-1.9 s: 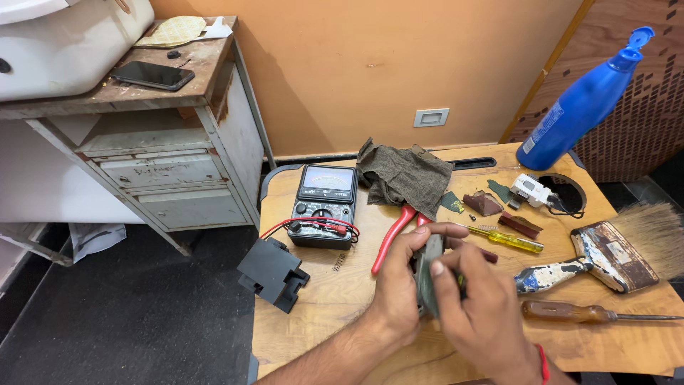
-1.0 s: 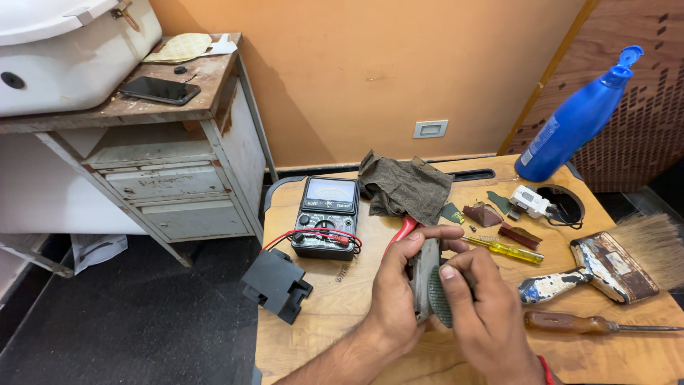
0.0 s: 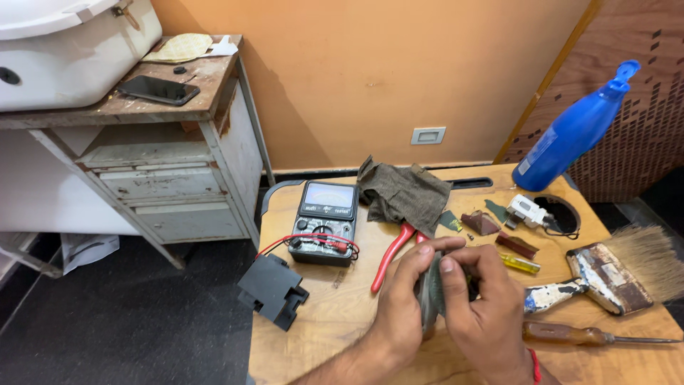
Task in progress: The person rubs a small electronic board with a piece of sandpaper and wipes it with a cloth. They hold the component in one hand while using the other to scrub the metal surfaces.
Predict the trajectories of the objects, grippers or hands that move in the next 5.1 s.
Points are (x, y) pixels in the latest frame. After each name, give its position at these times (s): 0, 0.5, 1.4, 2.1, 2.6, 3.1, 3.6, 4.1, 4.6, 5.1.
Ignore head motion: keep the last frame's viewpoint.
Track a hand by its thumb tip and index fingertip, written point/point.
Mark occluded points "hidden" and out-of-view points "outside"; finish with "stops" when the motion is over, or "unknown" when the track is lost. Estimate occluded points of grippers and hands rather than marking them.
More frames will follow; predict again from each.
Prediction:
green sandpaper piece: (436, 289) (435, 301) (428, 295) (434, 291) (432, 287) (426, 298) (434, 298) (430, 294) (431, 291) (428, 307)
left hand: (420, 248)/(462, 242) (416, 241)/(457, 238) (418, 245)/(453, 242) (423, 248)/(461, 245) (423, 249)/(460, 250) (411, 244)/(452, 241) (408, 246)/(453, 235) (421, 254)/(459, 240) (422, 246)/(452, 250) (421, 244)/(449, 248)
right hand: (449, 261)/(455, 261) (445, 274)/(448, 273) (441, 268)/(445, 263) (448, 263)/(452, 259) (449, 260)/(453, 256) (440, 271)/(443, 264) (447, 267)/(451, 268) (446, 260)/(451, 256) (442, 264)/(446, 265) (436, 283)/(442, 285)

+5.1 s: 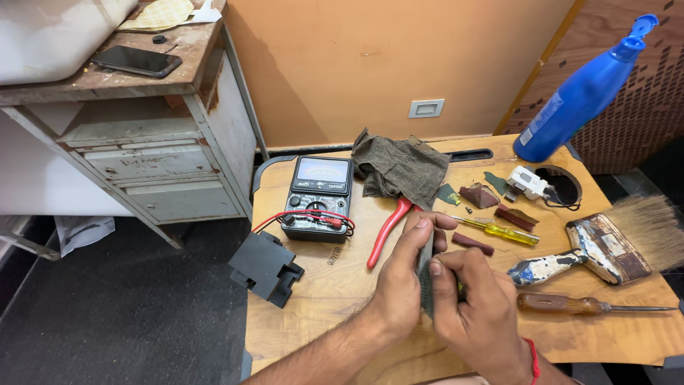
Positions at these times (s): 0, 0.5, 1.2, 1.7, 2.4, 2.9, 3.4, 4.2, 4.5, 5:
small grey metal component: (425, 262) (427, 274) (432, 271) (425, 268) (429, 262) (428, 263) (426, 263) (419, 251) (415, 244) (402, 243)
green sandpaper piece: (426, 287) (429, 276) (463, 277) (429, 277) (430, 280) (427, 281) (431, 264) (414, 278) (413, 280) (436, 248)
left hand: (420, 222)/(449, 225) (422, 230)/(458, 238) (412, 219)/(456, 226) (402, 211)/(455, 224) (397, 221)/(459, 215) (387, 219)/(457, 219) (392, 218)/(455, 219) (388, 210)/(444, 211) (380, 205)/(435, 200) (367, 214)/(405, 180)
right hand: (436, 262)/(441, 264) (443, 250)/(451, 253) (481, 247)/(485, 247) (444, 245)/(448, 247) (441, 251)/(449, 256) (440, 249)/(449, 255) (446, 234)/(455, 239) (425, 248)/(435, 254) (422, 250)/(429, 254) (450, 221)/(454, 223)

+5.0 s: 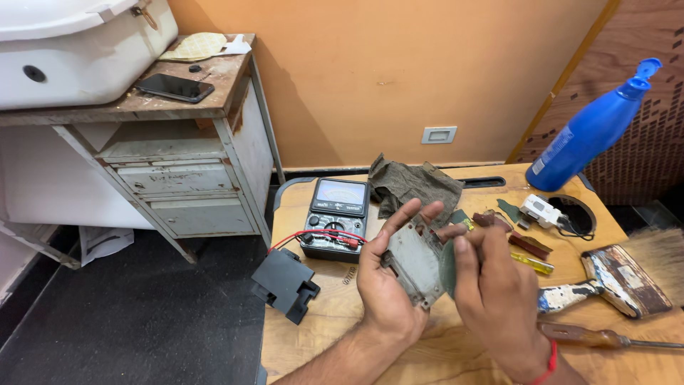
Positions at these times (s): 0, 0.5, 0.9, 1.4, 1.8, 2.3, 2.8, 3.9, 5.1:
small grey metal component: (416, 263) (412, 260) (421, 262) (418, 254) (408, 246) (396, 240) (398, 262) (425, 252) (432, 260)
green sandpaper piece: (449, 268) (447, 283) (437, 297) (500, 265) (474, 298) stops
grey-brown cloth: (415, 187) (415, 187) (415, 187) (415, 187) (415, 187) (440, 177) (391, 224) (412, 196) (412, 196)
wide worn paint brush: (625, 281) (625, 281) (625, 281) (625, 281) (625, 281) (625, 281) (625, 281) (625, 281) (612, 258)
left hand: (383, 234)/(419, 203) (373, 242)/(414, 206) (382, 243)/(423, 209) (377, 216)/(414, 212) (365, 215)/(403, 202) (350, 214)/(391, 196) (375, 219)/(406, 204) (386, 218)/(423, 213) (388, 221)/(432, 215)
right hand: (462, 244)/(466, 246) (466, 270)/(465, 257) (449, 281)/(441, 261) (512, 250)/(504, 254) (463, 228)/(474, 217) (466, 170)/(471, 176) (389, 244)/(397, 219) (487, 194)/(488, 170) (520, 337)/(508, 299)

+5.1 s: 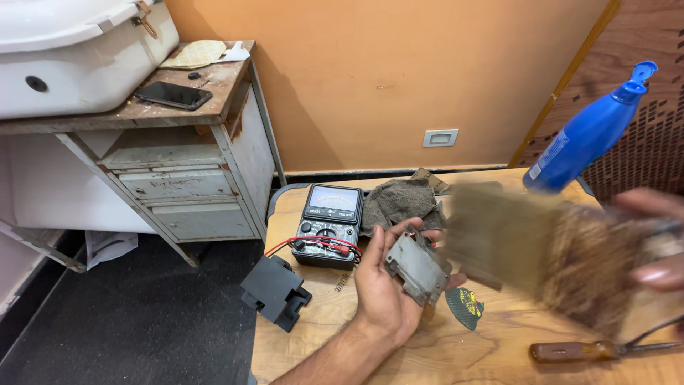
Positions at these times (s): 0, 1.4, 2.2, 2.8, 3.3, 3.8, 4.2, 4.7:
small grey metal component: (417, 267) (403, 255) (406, 257) (404, 250) (397, 261) (393, 270) (403, 276) (405, 278)
green sandpaper piece: (464, 306) (464, 306) (461, 305) (455, 311) (470, 300) (422, 295) (417, 305) (415, 308)
wide worn paint brush: (593, 267) (642, 284) (585, 307) stops
left hand: (374, 228)/(417, 221) (353, 218)/(402, 209) (360, 220)/(408, 208) (350, 218)/(395, 214) (354, 224)/(391, 226) (366, 222)/(412, 227) (398, 231)/(436, 242) (404, 232)/(437, 246)
right hand: (506, 345)/(493, 307) (580, 323)/(565, 279) (464, 316)/(457, 285) (450, 332)/(462, 296) (459, 285)/(468, 276) (422, 301)/(420, 274) (417, 301)/(418, 289) (418, 297)/(418, 287)

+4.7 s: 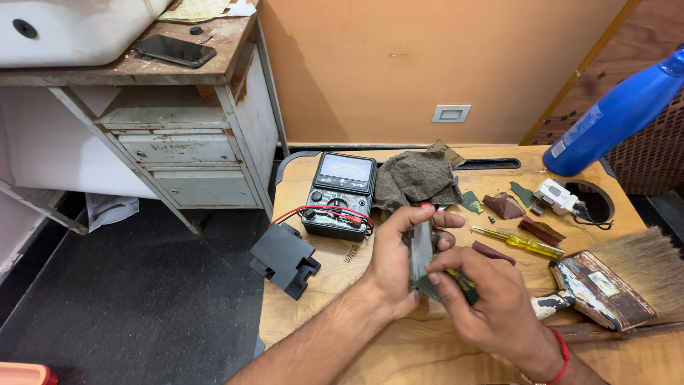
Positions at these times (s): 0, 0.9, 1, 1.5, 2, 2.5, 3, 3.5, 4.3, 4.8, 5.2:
small grey metal component: (421, 255) (422, 261) (417, 258) (411, 254) (413, 254) (416, 258) (410, 255) (420, 273) (423, 273) (421, 269) (424, 266)
green sandpaper piece: (434, 286) (428, 281) (422, 277) (415, 279) (414, 273) (421, 276) (425, 265) (430, 272) (439, 269) (454, 270) (466, 262)
left hand: (423, 207)/(456, 223) (414, 214)/(445, 225) (410, 211)/(438, 220) (405, 207)/(427, 221) (404, 211)/(422, 225) (406, 218)/(429, 231) (405, 220)/(428, 227) (417, 225)/(442, 229) (420, 231)/(445, 235) (418, 218)/(436, 227) (406, 218)/(439, 227)
right hand: (435, 275)/(435, 264) (444, 264)/(454, 257) (441, 266)/(453, 259) (436, 264)/(447, 258) (431, 257)/(444, 252) (428, 252)/(434, 242) (424, 250)/(424, 237) (427, 254)/(430, 236) (433, 248)/(434, 234) (435, 247)/(438, 235) (471, 245)/(468, 235)

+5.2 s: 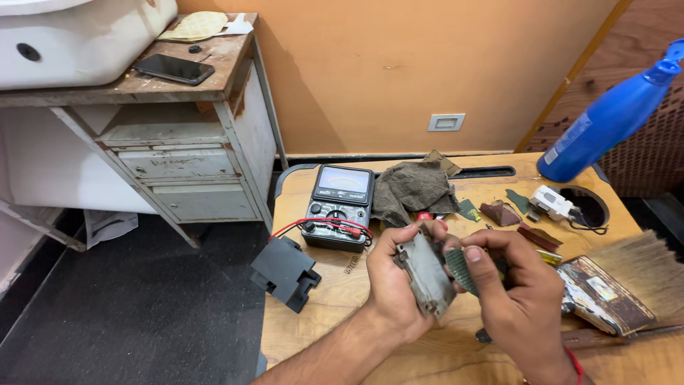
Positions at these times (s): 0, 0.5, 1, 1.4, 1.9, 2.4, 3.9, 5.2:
small grey metal component: (424, 274) (418, 260) (418, 260) (417, 263) (419, 269) (422, 261) stops
green sandpaper piece: (463, 269) (472, 279) (429, 281) (426, 286) (424, 284) (427, 291) (428, 276) (424, 283)
left hand: (405, 226)/(437, 235) (387, 210)/(446, 216) (402, 221)/(440, 234) (403, 232)/(435, 236) (410, 239)/(443, 242) (409, 232)/(441, 235) (412, 230)/(441, 234) (406, 235)/(438, 236)
right hand: (469, 253)/(466, 243) (476, 272)/(479, 257) (431, 265)/(437, 260) (431, 267)/(437, 261) (430, 263)/(437, 258) (430, 272)/(436, 265) (435, 255)/(443, 250) (431, 263)/(438, 259)

